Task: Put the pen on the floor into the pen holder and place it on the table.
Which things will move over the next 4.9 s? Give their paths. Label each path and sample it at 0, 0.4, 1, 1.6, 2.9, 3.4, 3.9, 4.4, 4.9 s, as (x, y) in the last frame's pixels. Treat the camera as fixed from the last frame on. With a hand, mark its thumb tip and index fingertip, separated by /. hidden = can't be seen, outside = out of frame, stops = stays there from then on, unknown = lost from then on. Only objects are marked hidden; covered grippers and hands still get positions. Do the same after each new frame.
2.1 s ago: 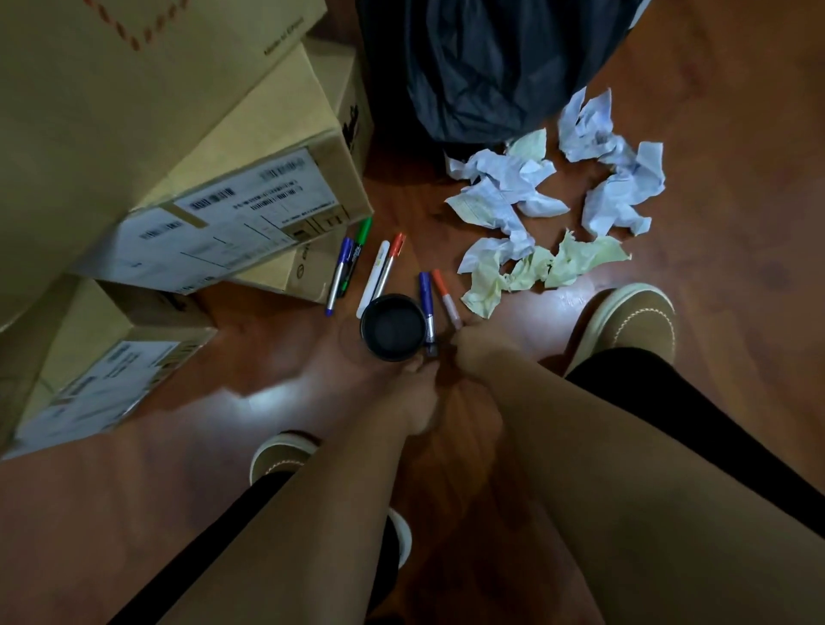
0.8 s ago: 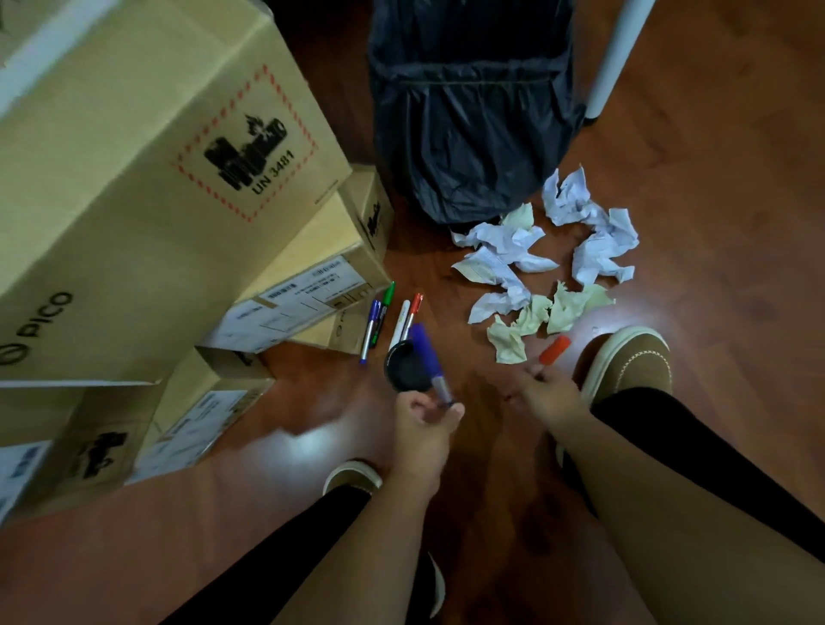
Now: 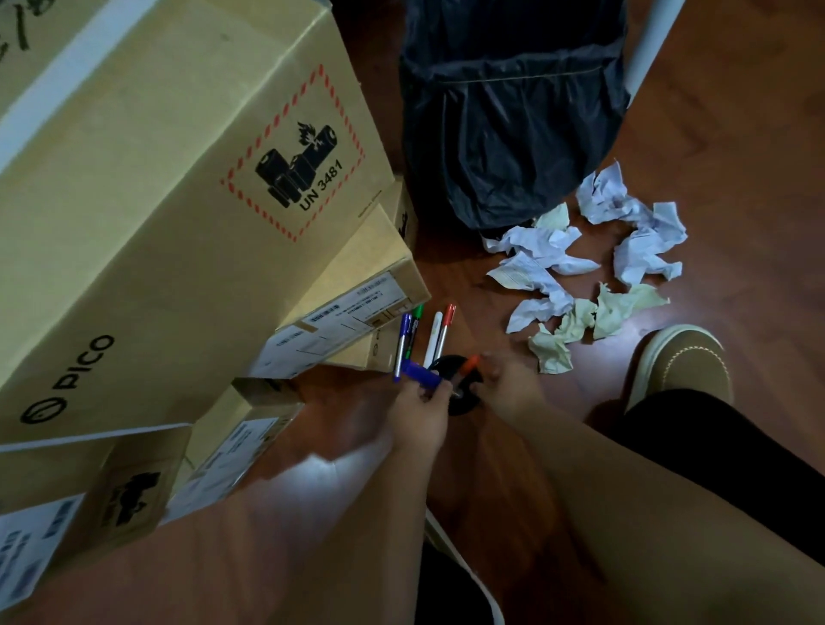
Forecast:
thick orange-red capped marker: (464, 370) (517, 335) stops
thick blue marker: (423, 378) (526, 345) stops
white pen: (432, 339) (432, 339) (432, 340) (434, 392) (498, 353) stops
thin red-capped white pen: (443, 331) (443, 331) (443, 331) (448, 388) (533, 352) stops
thin blue-capped pen: (401, 344) (401, 344) (401, 344) (401, 344) (401, 344) (404, 344) (428, 395) (459, 449) (444, 370)
green-capped black marker: (412, 331) (412, 331) (412, 331) (412, 331) (412, 331) (414, 334) (434, 379) (490, 425) (560, 354)
black mesh pen holder: (452, 385) (468, 382) (515, 353) stops
left hand: (451, 382)/(446, 388) (439, 387)/(431, 370) (442, 380)/(436, 361) (433, 414)/(429, 377) (483, 334)/(447, 304) (430, 383)/(412, 346) (437, 426)/(437, 404) (471, 471)/(475, 462) (473, 382)/(470, 365)
right hand: (474, 389)/(480, 362) (496, 376)/(486, 370) (556, 392)/(539, 402) (485, 403)/(481, 418) (544, 388)/(552, 377) (500, 427)/(491, 423) (498, 436)/(488, 436) (472, 418)/(475, 426) (541, 349)/(542, 348)

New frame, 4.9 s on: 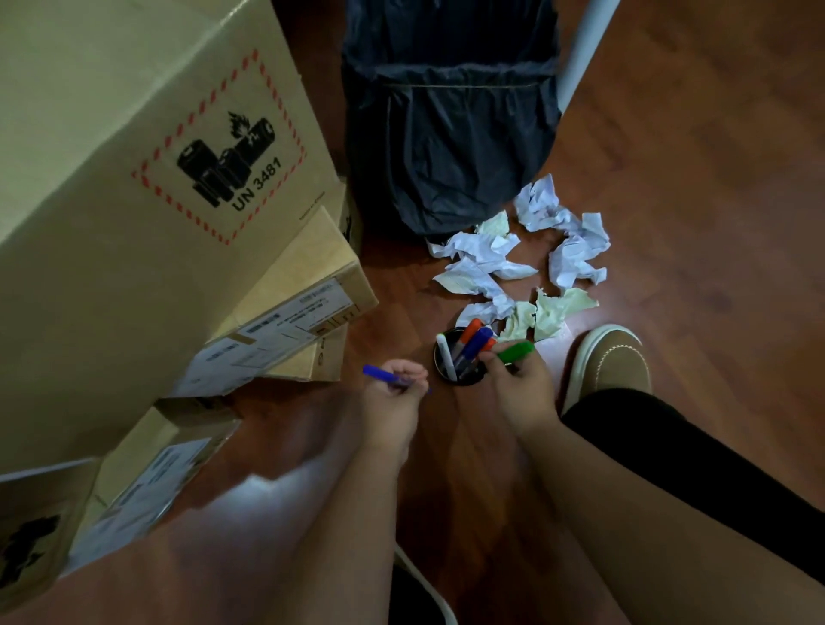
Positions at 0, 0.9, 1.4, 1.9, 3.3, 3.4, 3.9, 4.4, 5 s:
white pen: (446, 357) (446, 357) (431, 379) hidden hidden hidden hidden hidden hidden
thin blue-capped pen: (393, 378) (456, 363) (457, 402) hidden hidden hidden hidden hidden hidden
green-capped black marker: (505, 357) (489, 362) (530, 400) hidden hidden hidden hidden hidden hidden
black mesh pen holder: (460, 358) (464, 372) (473, 433) hidden hidden hidden hidden hidden hidden
left hand: (423, 388)/(419, 372) (430, 346)/(441, 360) (428, 467)/(423, 390) unknown
right hand: (487, 353)/(489, 351) (508, 388)/(497, 375) (561, 443)/(527, 407) unknown

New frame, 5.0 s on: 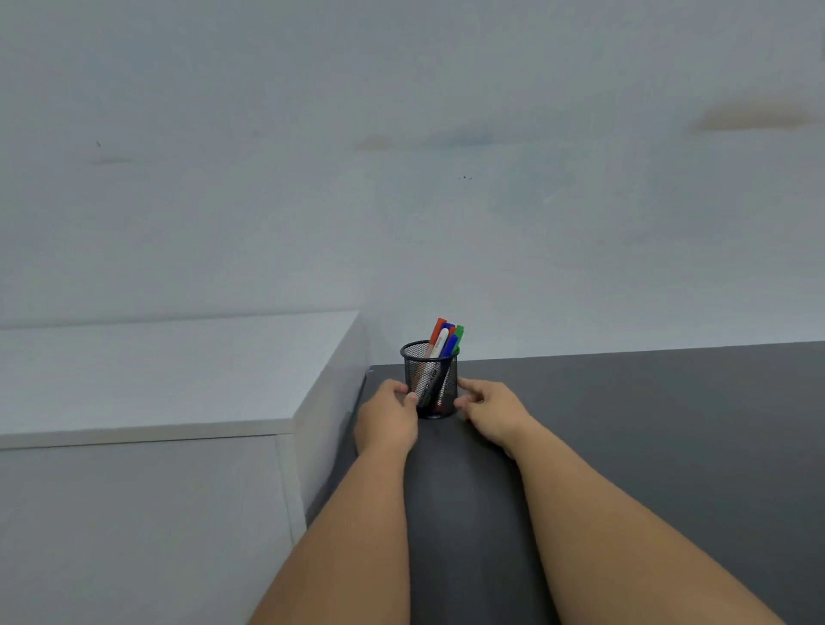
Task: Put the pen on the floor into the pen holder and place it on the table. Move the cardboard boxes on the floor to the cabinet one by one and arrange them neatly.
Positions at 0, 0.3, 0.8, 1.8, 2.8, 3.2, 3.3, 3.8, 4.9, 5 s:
thick orange-red capped marker: (433, 341) (432, 327) (430, 320) (432, 319) hidden hidden hidden hidden hidden hidden
thick blue marker: (445, 338) (442, 324) (439, 318) hidden hidden hidden hidden hidden hidden hidden
white pen: (434, 353) (432, 338) (429, 331) (429, 334) hidden hidden hidden hidden hidden hidden
thin blue-capped pen: (445, 357) (441, 341) (435, 331) (435, 333) hidden hidden hidden hidden hidden hidden
green-capped black marker: (455, 343) (450, 330) (444, 323) (444, 322) hidden hidden hidden hidden hidden hidden
black mesh pen holder: (431, 380) (428, 361) (424, 351) stops
left hand: (410, 393)/(406, 390) (409, 390)/(412, 370) (419, 392)/(415, 369) (454, 463)/(434, 429) unknown
right hand: (465, 405)/(455, 380) (456, 382)/(445, 367) (450, 376)/(440, 357) (505, 442)/(495, 425) unknown

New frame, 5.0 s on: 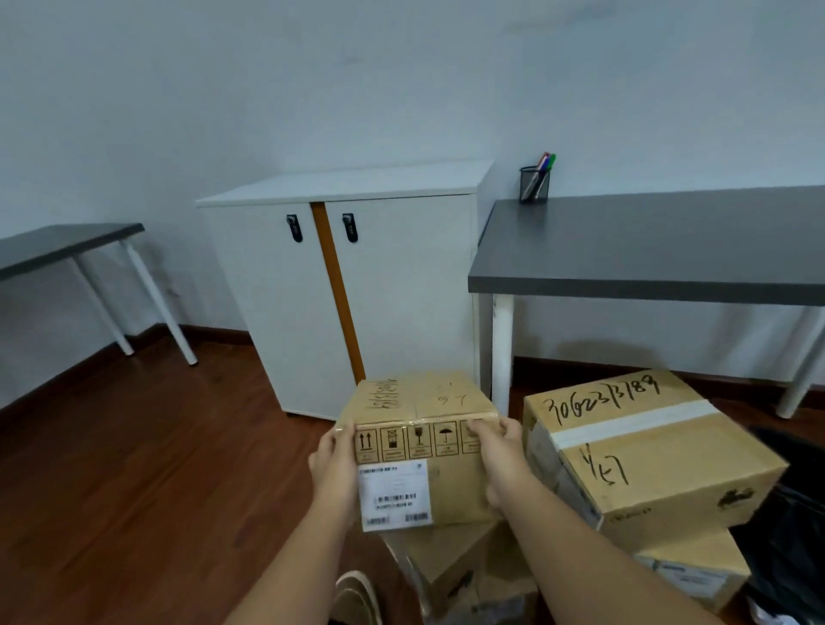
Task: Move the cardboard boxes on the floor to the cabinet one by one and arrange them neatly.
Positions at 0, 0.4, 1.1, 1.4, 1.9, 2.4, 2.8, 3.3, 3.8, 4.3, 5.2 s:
cardboard box marked 21/57: (419, 445) (376, 363) (376, 169) (415, 158) (404, 147) (416, 141) (428, 139) (422, 138) (426, 140) stops
cardboard box with overlapping shipping labels: (451, 561) (451, 561) (451, 561) (451, 561) (451, 561) (451, 561) (451, 561) (451, 561) (451, 561) (451, 561) (401, 452)
left hand: (348, 422)/(348, 424) (284, 349)/(292, 366) (323, 197)/(297, 180) (349, 179)/(340, 144) (352, 140)/(351, 116) (383, 203)/(367, 169) (389, 200)/(388, 166) (402, 183)/(396, 171) (413, 181)/(407, 169) (403, 259)/(411, 245) (378, 503)/(376, 500)
right hand: (468, 422)/(487, 414) (443, 361)/(462, 339) (438, 187)/(468, 142) (461, 164)/(493, 121) (454, 150)/(465, 118) (439, 176)/(459, 153) (450, 173)/(472, 159) (448, 172)/(462, 174) (451, 176)/(469, 180) (426, 259)/(423, 236) (435, 548)/(443, 556)

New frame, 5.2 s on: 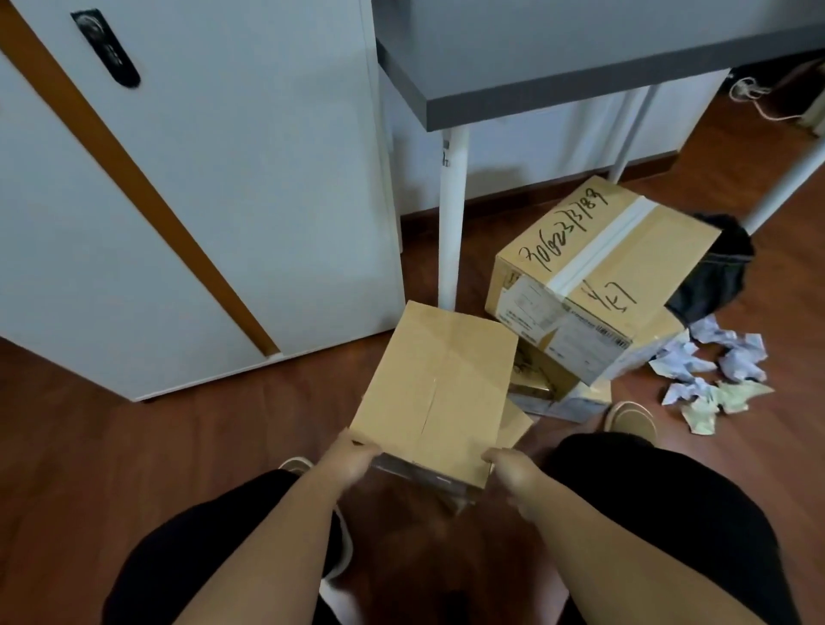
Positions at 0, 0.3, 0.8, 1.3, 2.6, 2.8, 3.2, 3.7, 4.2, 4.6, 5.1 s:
cardboard box with overlapping shipping labels: (436, 397) (437, 402) (379, 421) (179, 284) outside outside outside outside outside outside outside
left hand: (383, 450)/(368, 445) (386, 438)/(367, 441) (328, 359)/(303, 339) (124, 195)/(44, 142) outside outside outside outside outside (174, 103)/(152, 50) (377, 362)/(372, 337)
right hand: (482, 459)/(484, 459) (477, 468)/(477, 461) (464, 388)/(450, 358) (385, 208)/(370, 136) outside outside outside outside outside (250, 134)/(232, 106) (456, 363)/(456, 357)

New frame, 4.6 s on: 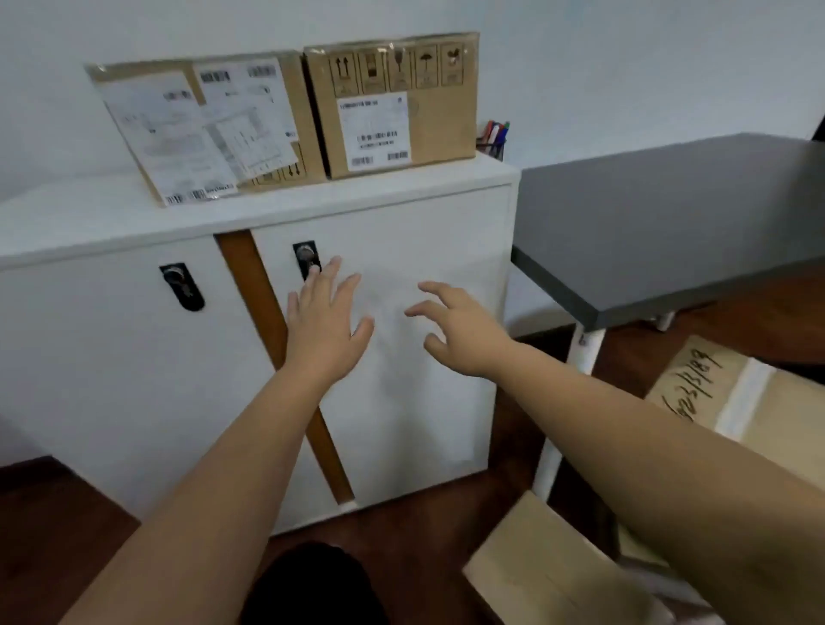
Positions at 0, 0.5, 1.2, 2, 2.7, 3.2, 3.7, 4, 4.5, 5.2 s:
cardboard box with overlapping shipping labels: (554, 571) (554, 571) (554, 571) (576, 615) (540, 588) (443, 356) (282, 214) (99, 226) outside (20, 180)
left hand: (368, 312)/(353, 271) (525, 557)/(506, 519) outside outside (468, 546)/(461, 548) (403, 276)/(296, 260) outside unknown
right hand: (429, 336)/(411, 311) (609, 558)/(599, 545) outside/(659, 603) outside (570, 507)/(570, 478) (589, 269)/(600, 191) (459, 139)/outside (279, 131)/outside (17, 169)/outside (108, 128)/(111, 61)

